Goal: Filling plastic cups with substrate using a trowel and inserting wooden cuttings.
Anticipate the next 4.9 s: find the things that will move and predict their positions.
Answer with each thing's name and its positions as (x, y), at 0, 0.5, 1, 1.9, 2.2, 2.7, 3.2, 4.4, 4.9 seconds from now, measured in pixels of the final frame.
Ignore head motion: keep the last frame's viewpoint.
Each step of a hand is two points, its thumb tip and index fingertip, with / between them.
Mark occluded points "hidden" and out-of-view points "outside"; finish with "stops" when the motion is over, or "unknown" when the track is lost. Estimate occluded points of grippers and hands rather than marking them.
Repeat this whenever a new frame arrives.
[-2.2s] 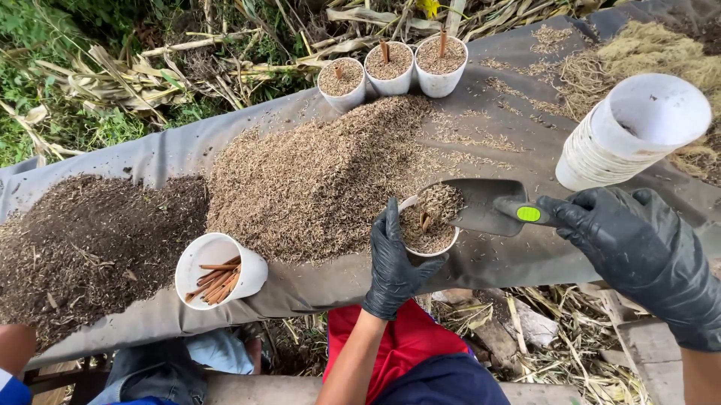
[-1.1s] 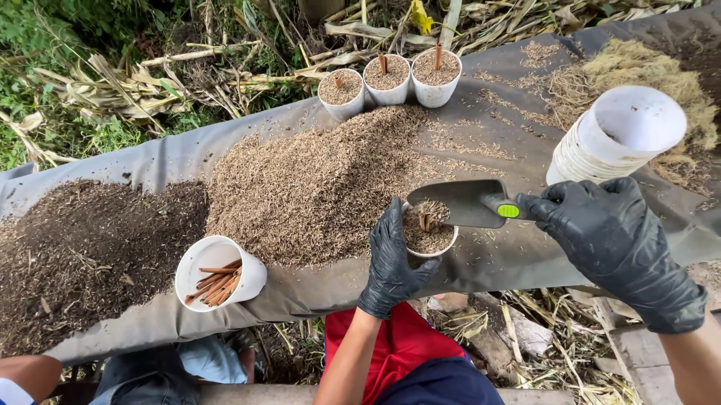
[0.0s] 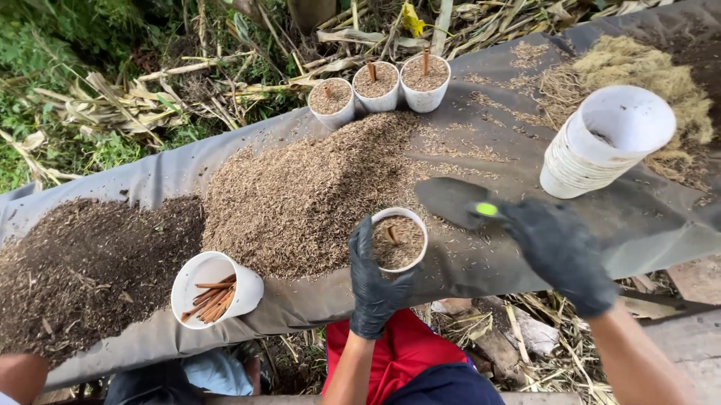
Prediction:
dark garden trowel with green-accented handle: (469, 206) (449, 193) (487, 208) (483, 203) (443, 180) (460, 186) (489, 206) (488, 208) (494, 193)
white plastic cup with substrate and cutting: (397, 242) (403, 245) (411, 234) (406, 228) (414, 234) (418, 236) (418, 233) stops
left hand: (421, 262)/(366, 219) (428, 266)/(362, 220) (440, 255)/(378, 212) (426, 247)/(377, 205) (437, 257)/(386, 208) (436, 262)/(385, 212) (438, 260)/(385, 209) (434, 257)/(387, 205) (437, 250)/(382, 202)
right hand: (524, 219)/(499, 207) (488, 205)/(480, 193) (546, 216)/(518, 198) (534, 215)/(514, 196) (471, 199)/(474, 191) (498, 199)/(495, 180) (557, 223)/(527, 207) (555, 215)/(521, 201) (531, 208)/(560, 207)

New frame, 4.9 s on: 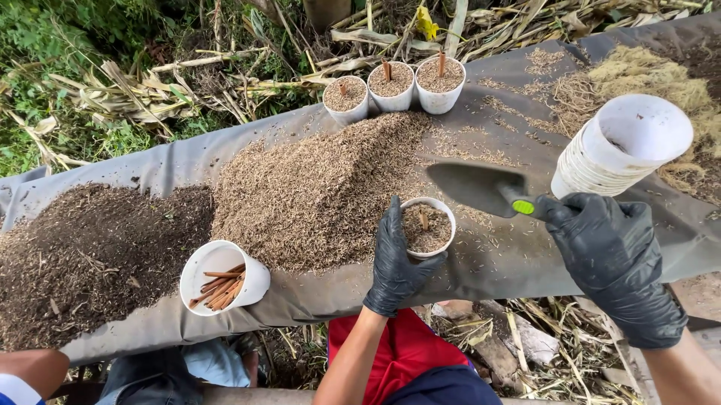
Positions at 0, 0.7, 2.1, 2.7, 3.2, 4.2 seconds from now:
dark garden trowel with green-accented handle: (506, 196) (496, 210) (431, 185) (487, 200) (493, 216) (507, 204)
left hand: (445, 250)/(394, 199) (440, 247)/(400, 202) (440, 262)/(393, 211) (431, 252)/(384, 209) (428, 251)/(384, 210) (440, 251)/(391, 200)
right hand: (542, 212)/(572, 212) (538, 235)/(539, 216) (478, 196)/(464, 193) (547, 214)/(523, 195) (563, 226)/(523, 210) (557, 226)/(568, 200)

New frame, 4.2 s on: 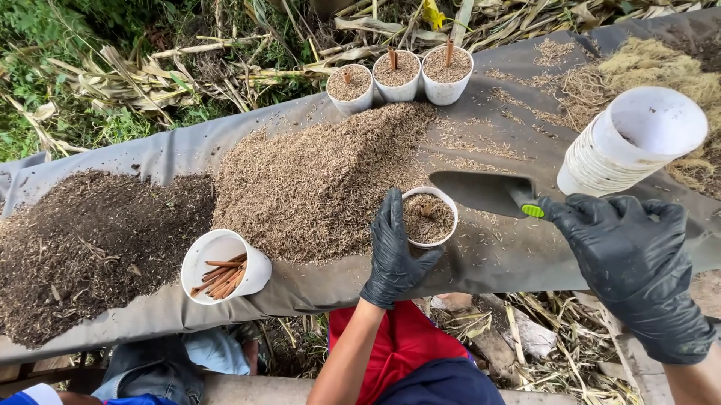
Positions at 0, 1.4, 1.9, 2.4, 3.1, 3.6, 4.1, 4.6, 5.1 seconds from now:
dark garden trowel with green-accented handle: (513, 198) (493, 204) (435, 190) (497, 185) (492, 201) (493, 195) (501, 192) (493, 198) (492, 199)
white plastic cup with substrate and cutting: (427, 218) (421, 229) (384, 250) (414, 220) (423, 215) (423, 211) (427, 212) (432, 218) (416, 217)
left hand: (443, 244)/(395, 193) (435, 252)/(395, 204) (406, 268)/(358, 228) (436, 242)/(383, 191) (439, 236)/(393, 190) (437, 237)/(392, 189) (432, 237)/(398, 186) (449, 238)/(401, 184) (435, 234)/(382, 188)
right hand: (564, 222)/(575, 195) (542, 216)/(525, 199) (467, 198)/(465, 189) (561, 193)/(536, 180) (561, 206)/(531, 191) (546, 201)/(532, 183) (558, 198)/(549, 186) (534, 196)/(556, 198) (531, 214)/(541, 208)

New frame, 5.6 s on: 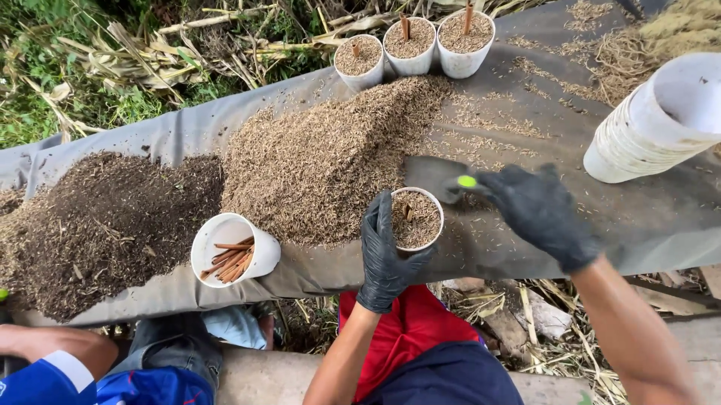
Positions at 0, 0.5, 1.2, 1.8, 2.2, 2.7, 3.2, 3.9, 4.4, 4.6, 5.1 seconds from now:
dark garden trowel with green-accented handle: (452, 181) (459, 169) (501, 198) (497, 186) (513, 190) (514, 192) (495, 196) (444, 178) (516, 163) (521, 173) (500, 176)
white plastic cup with substrate and cutting: (412, 220) (415, 218) (417, 213) (423, 210) (425, 210) (418, 208) (407, 205) (378, 221) (418, 204) (423, 199) (423, 197)
left hand: (436, 243)/(385, 194) (434, 243)/(385, 190) (437, 233)/(378, 187) (439, 232)/(386, 184) (444, 235)/(390, 185) (439, 232)/(383, 185) (429, 226)/(369, 180) (400, 237)/(333, 197) (440, 225)/(382, 178) (449, 215)/(388, 169) (446, 217)/(389, 173)
right hand: (481, 194)/(475, 177) (494, 181)/(491, 169) (564, 211)/(538, 193) (565, 191)/(531, 179) (571, 202)/(561, 187) (557, 205)/(584, 204) (554, 213)/(532, 192) (472, 187)/(474, 175) (572, 179)/(559, 157) (581, 192)/(567, 166) (565, 183)/(545, 163)

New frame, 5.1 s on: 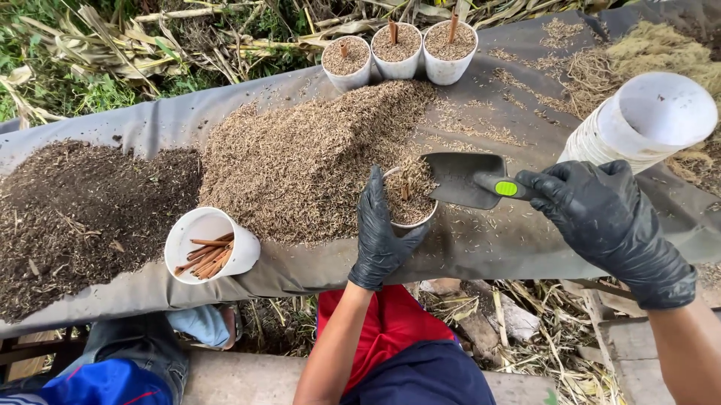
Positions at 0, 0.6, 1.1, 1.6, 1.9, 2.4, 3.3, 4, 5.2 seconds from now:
dark garden trowel with green-accented handle: (482, 180) (500, 160) (487, 190) (481, 194) (476, 195) (480, 195) (468, 169) (493, 193) (418, 171)
white plastic cup with substrate and cutting: (408, 198) (408, 197) (412, 206) (403, 205) (404, 202) (385, 215) (393, 211) (407, 207) (403, 206)
left hand: (429, 218)/(376, 173) (427, 216)/(377, 166) (427, 226)/(385, 175) (420, 227)/(377, 176) (419, 223)/(374, 174) (403, 236)/(359, 189) (406, 232)/(364, 186) (425, 229)/(376, 178) (421, 235)/(372, 180)
right hand: (542, 189)/(524, 169) (544, 179)/(547, 158) (544, 209)/(525, 186) (516, 214)/(512, 194) (527, 219)/(523, 201) (526, 211)/(508, 191) (512, 183)/(505, 164) (546, 204)/(539, 187) (445, 187)/(442, 171)

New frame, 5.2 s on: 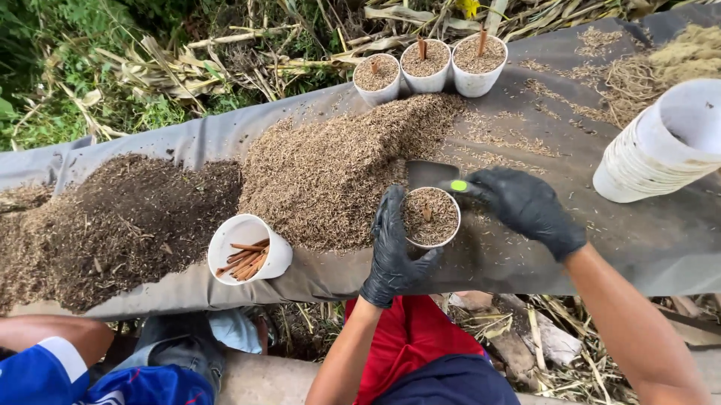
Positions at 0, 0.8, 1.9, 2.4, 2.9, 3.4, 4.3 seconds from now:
dark garden trowel with green-accented handle: (445, 183) (522, 193) (516, 202) (525, 187) (504, 204) (501, 205) (486, 184)
left hand: (447, 247)/(398, 192) (444, 238)/(396, 188) (452, 232)/(400, 181) (457, 228)/(397, 186) (451, 234)/(399, 188) (455, 237)/(404, 191) (440, 258)/(422, 215)
right hand: (472, 200)/(469, 184) (607, 207)/(555, 190) (575, 224)/(555, 199) (565, 214)/(583, 213) (542, 232)/(542, 212) (540, 231)/(539, 213) (445, 255)/(445, 205)

